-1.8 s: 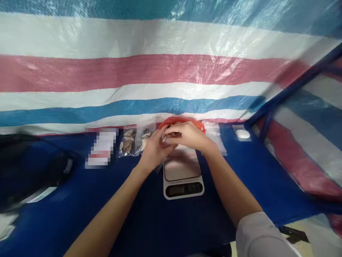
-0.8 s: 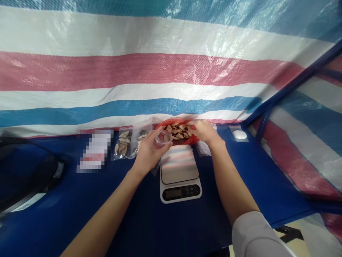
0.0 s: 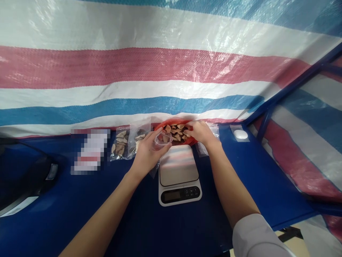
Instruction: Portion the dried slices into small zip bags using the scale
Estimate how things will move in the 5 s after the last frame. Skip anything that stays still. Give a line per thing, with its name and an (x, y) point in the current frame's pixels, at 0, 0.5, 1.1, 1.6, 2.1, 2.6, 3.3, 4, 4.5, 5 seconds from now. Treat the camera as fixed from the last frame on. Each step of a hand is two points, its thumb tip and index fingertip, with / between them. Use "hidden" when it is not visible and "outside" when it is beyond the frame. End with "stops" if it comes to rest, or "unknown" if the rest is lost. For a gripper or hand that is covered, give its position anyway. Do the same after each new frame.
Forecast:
right hand: (185, 131)/(185, 127) (187, 129)/(183, 126) (186, 127)/(181, 125) (171, 137)/(166, 133) (167, 143)/(160, 140) (187, 131)/(181, 130) (184, 135)/(179, 131) (180, 131)/(176, 128) (169, 140)/(162, 139) (168, 144)/(162, 147)

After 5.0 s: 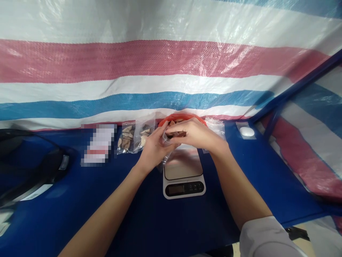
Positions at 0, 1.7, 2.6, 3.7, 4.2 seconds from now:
right hand: (172, 138)/(167, 141) (191, 131)/(183, 128) (177, 141)/(174, 148) (188, 134)/(187, 135) (185, 133)/(183, 133)

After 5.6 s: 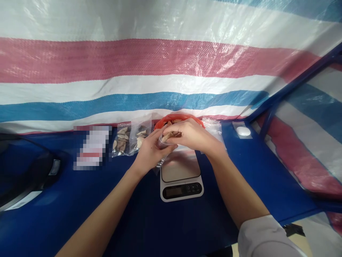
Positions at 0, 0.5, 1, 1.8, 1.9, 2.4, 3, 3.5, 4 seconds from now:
small clear zip bag of dried slices: (162, 148) (162, 147) (164, 148) (180, 151) stops
left hand: (177, 145)/(174, 132) (176, 144)/(168, 122) (179, 149)/(174, 126) (173, 167)/(175, 153) (174, 167)/(175, 153) (158, 169)/(159, 156) (154, 171)/(154, 156) (154, 170)/(153, 154) (153, 169)/(151, 154)
right hand: (170, 138)/(164, 143) (166, 138)/(161, 141) (172, 144)/(168, 146) (202, 151)/(200, 149) (203, 150)/(200, 149) (213, 148)/(209, 144) (205, 160)/(201, 149) stops

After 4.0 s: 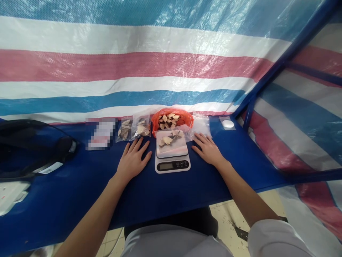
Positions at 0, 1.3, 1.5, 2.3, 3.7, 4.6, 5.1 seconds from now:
left hand: (150, 152)/(148, 141) (164, 146)/(166, 138) (164, 146)/(167, 138) (176, 124)/(177, 123) (161, 127)/(162, 128) (159, 129)/(158, 130) (161, 129)/(160, 131)
right hand: (193, 146)/(191, 138) (188, 135)/(188, 132) (187, 137)/(187, 134) (182, 128)/(178, 127) (179, 125)/(178, 128) stops

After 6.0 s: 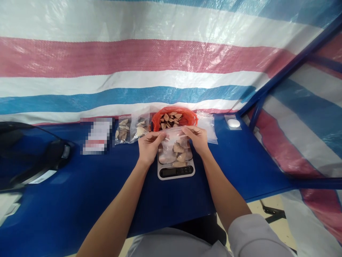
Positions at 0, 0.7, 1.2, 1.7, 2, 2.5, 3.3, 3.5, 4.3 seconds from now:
left hand: (165, 134)/(165, 136) (171, 129)/(169, 133) (173, 131)/(172, 133) (176, 134)/(174, 132) (176, 134)/(173, 133) (176, 135)/(173, 135) (173, 133)/(171, 134) (171, 132)/(170, 133) (168, 131)/(168, 134)
right hand: (183, 129)/(182, 131) (181, 126)/(180, 128) (180, 130)/(179, 131) (178, 133)/(177, 134) (182, 131)/(181, 132) (179, 134)/(178, 136) (179, 133)/(178, 134) (180, 132)/(179, 136) (184, 131)/(182, 134)

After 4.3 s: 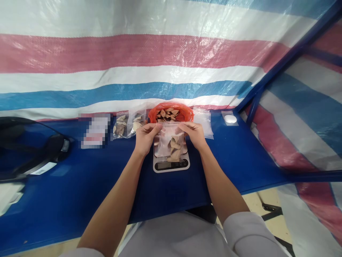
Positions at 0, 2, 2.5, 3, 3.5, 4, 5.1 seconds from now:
small clear zip bag of dried slices: (170, 143) (125, 124) stops
left hand: (162, 125)/(162, 129) (121, 129)/(122, 122) (127, 129)/(129, 121) (127, 127)/(129, 121) (141, 143)/(144, 135) (149, 149)/(150, 139) (150, 149)/(149, 138)
right hand: (177, 125)/(176, 129) (123, 110)/(125, 114) (132, 130)/(130, 121) (134, 129)/(131, 122) (173, 136)/(169, 131) (194, 141)/(192, 132) (195, 141)/(192, 133)

